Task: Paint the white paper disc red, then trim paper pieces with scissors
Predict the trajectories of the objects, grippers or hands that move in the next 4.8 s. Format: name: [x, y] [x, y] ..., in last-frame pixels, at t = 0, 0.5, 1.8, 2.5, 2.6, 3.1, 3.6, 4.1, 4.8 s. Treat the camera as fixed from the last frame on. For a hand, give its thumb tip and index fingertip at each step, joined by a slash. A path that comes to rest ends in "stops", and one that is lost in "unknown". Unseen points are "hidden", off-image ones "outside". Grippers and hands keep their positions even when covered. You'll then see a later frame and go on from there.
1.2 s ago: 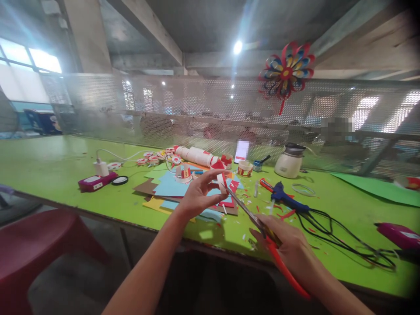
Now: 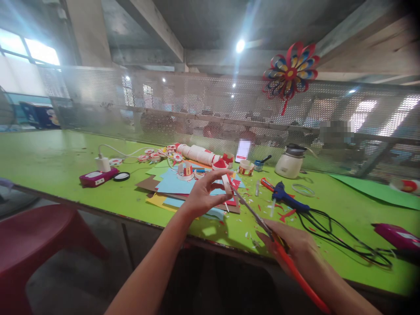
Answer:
red and yellow handled scissors: [271, 234] [276, 237] [264, 191] [276, 195] [279, 196] [281, 241] [271, 245] [272, 249] [272, 251]
white and red paper disc: [227, 185] [227, 186] [235, 199] [233, 202] [234, 199] [216, 183] [215, 188] [216, 193] [217, 194]
left hand: [234, 198]/[232, 174] [232, 199]/[229, 178] [237, 213]/[241, 191] [236, 213]/[240, 194] [234, 210]/[241, 192] [207, 175]/[221, 179] [211, 180]/[221, 188] [213, 182]/[222, 193] [214, 184]/[220, 195]
right hand: [263, 234]/[255, 229] [268, 242]/[262, 235] [245, 200]/[247, 185] [257, 209]/[255, 193] [260, 208]/[258, 193] [272, 259]/[272, 259] [271, 249]/[255, 255] [276, 253]/[260, 266] [272, 257]/[261, 271]

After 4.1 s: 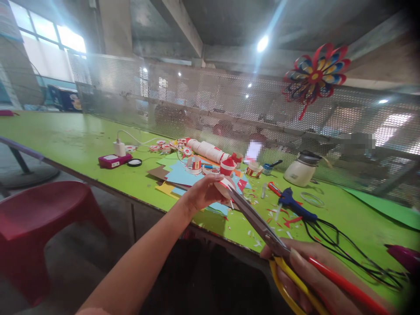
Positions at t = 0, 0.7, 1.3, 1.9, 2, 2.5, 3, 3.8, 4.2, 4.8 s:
red and yellow handled scissors: [277, 247] [276, 248] [277, 249] [280, 259] [280, 253] [283, 251] [285, 253] [282, 253] [277, 252] [277, 250]
left hand: [224, 176]/[231, 188] [224, 178]/[229, 190] [225, 178]/[231, 190] [223, 172]/[229, 178] [222, 172]/[230, 178] [221, 177]/[231, 193] stops
right hand: [281, 250]/[262, 262] [276, 254]/[262, 266] [275, 254]/[264, 267] [272, 270]/[263, 269] [276, 266]/[264, 263] [296, 265]/[267, 265] [298, 258]/[271, 266] [290, 244]/[266, 268] [281, 251]/[264, 263] [283, 246]/[262, 263]

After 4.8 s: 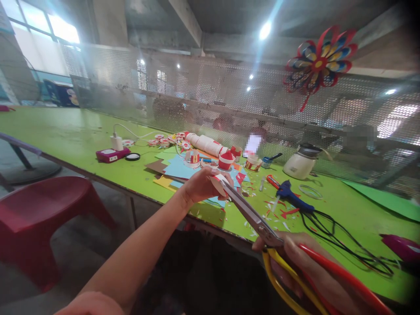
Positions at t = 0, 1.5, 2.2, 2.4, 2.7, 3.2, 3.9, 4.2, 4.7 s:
red and yellow handled scissors: [271, 239] [273, 240] [274, 237] [274, 237] [274, 236] [299, 217] [264, 177] [270, 175] [274, 178]
white and red paper disc: [221, 184] [222, 186] [222, 185] [222, 185] [223, 185] [223, 183] [244, 185] [250, 178] [251, 175]
left hand: [218, 172]/[230, 187] [221, 174]/[230, 187] [225, 173]/[228, 185] [226, 174]/[228, 186] [226, 172]/[228, 184] [225, 170]/[231, 189] [258, 177]/[254, 191] [249, 164]/[251, 170] [253, 181]/[256, 169]
right hand: [277, 235]/[257, 252] [275, 238]/[257, 255] [274, 233]/[260, 254] [275, 235]/[261, 256] [277, 237]/[264, 257] [301, 229]/[283, 238] [252, 183]/[252, 179] [257, 176]/[255, 174] [262, 172]/[256, 177]

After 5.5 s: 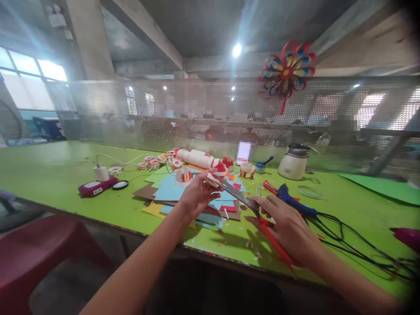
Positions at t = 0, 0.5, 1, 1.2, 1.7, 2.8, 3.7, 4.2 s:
red and yellow handled scissors: [257, 211] [262, 215] [268, 217] [267, 217] [265, 215] [268, 221] stops
white and red paper disc: [214, 180] [211, 183] [214, 187] [215, 188] [218, 190] stops
left hand: [209, 172]/[217, 172] [210, 175]/[216, 174] [214, 179]/[220, 181] [213, 179]/[219, 186] [216, 181]/[223, 187] [215, 181]/[227, 182] stops
right hand: [251, 216]/[249, 201] [273, 217]/[261, 206] [286, 220]/[268, 212] [287, 222]/[265, 209] [281, 218]/[262, 207] [282, 225]/[263, 215] stops

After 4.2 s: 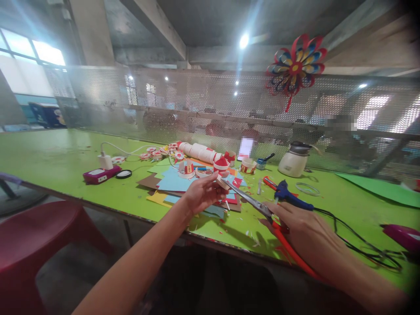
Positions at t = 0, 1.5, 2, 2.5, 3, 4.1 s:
red and yellow handled scissors: [268, 214] [266, 214] [269, 213] [274, 195] [250, 187] [272, 185]
white and red paper disc: [222, 182] [221, 182] [223, 184] [229, 186] [233, 195] [226, 187]
left hand: [217, 173]/[230, 174] [219, 174]/[229, 174] [218, 175]/[229, 174] [225, 177]/[232, 182] [235, 185]/[237, 195] [224, 176]/[233, 178]
right hand: [283, 219]/[262, 209] [275, 218]/[262, 210] [272, 215]/[263, 207] [263, 202]/[259, 189] [236, 195]/[235, 178] [259, 195]/[259, 184]

